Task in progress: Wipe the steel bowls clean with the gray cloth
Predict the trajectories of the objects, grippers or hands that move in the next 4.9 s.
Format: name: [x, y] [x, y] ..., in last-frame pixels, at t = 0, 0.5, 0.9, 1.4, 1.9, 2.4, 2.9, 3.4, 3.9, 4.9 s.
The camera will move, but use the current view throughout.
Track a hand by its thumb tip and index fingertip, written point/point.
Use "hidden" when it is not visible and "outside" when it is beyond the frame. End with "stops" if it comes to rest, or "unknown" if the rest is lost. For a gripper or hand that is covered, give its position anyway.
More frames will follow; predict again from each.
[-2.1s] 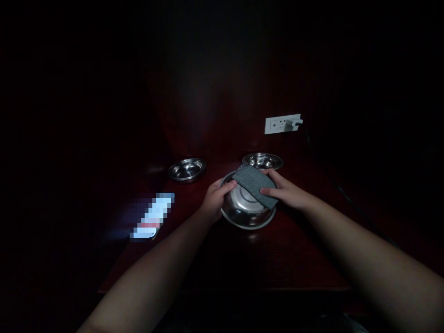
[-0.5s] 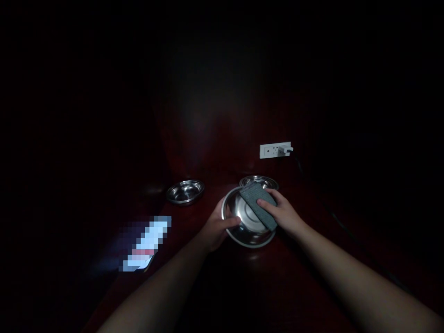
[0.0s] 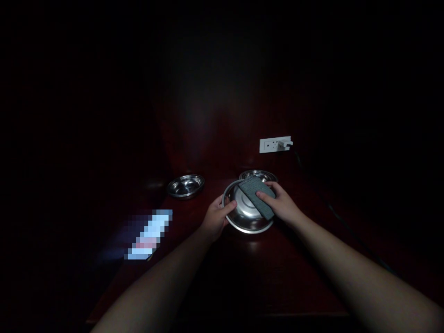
left hand: [238, 203]/[236, 194] [237, 201]/[233, 194] [239, 204]/[236, 195] [238, 204]/[237, 195] [239, 204]/[238, 195] [238, 202]/[239, 195] [238, 202]/[239, 196] [237, 202]/[238, 194] [241, 205]/[239, 195] [230, 200]/[232, 189]

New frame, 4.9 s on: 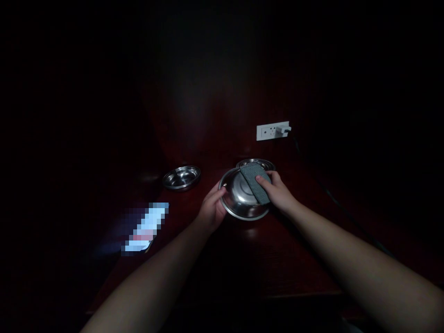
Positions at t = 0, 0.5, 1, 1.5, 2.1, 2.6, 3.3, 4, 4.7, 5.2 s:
steel bowl: [244, 194] [241, 199] [244, 204] [244, 202] [245, 197] [245, 197] [245, 198] [246, 201] stops
gray cloth: [257, 182] [253, 189] [253, 193] [256, 189] [256, 186] [255, 187] stops
left hand: [227, 188]/[230, 178] [232, 191]/[231, 182] [232, 189]/[233, 185] [224, 184]/[235, 184] [240, 196]/[238, 185] [238, 194]/[237, 186] stops
right hand: [257, 176]/[262, 174] [252, 183]/[255, 180] [251, 187]/[251, 183] [253, 182]/[254, 181] [255, 180]/[259, 179] [253, 182]/[257, 180] [254, 183]/[254, 180] stops

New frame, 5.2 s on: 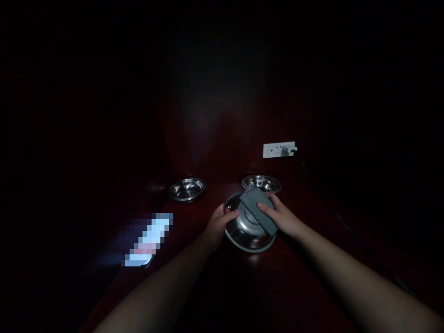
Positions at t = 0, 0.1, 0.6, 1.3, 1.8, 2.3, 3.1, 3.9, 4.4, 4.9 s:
steel bowl: [250, 223] [250, 222] [250, 222] [253, 226] [252, 211] [251, 216] hidden [250, 214] [250, 216] [251, 219]
gray cloth: [259, 209] [260, 209] [260, 210] [261, 210] [266, 200] [262, 205] [260, 205] stops
left hand: [240, 212]/[241, 204] [240, 212]/[241, 203] [240, 212]/[241, 204] [244, 220]/[245, 203] [239, 213]/[242, 195] [246, 222]/[239, 196] unknown
right hand: [258, 204]/[259, 198] [258, 204]/[262, 199] [258, 204]/[262, 201] [259, 204]/[262, 201] [264, 195]/[269, 192] [262, 198]/[266, 196] [260, 201]/[268, 193] [259, 202]/[266, 194] [259, 203]/[265, 196] [258, 203]/[263, 199]

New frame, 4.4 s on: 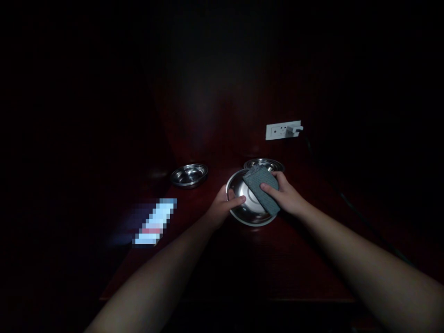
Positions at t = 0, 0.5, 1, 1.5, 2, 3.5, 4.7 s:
right hand: [260, 184]/[267, 177] [260, 184]/[264, 180] [267, 176]/[269, 177] [264, 180]/[266, 180] [263, 182]/[266, 181] stops

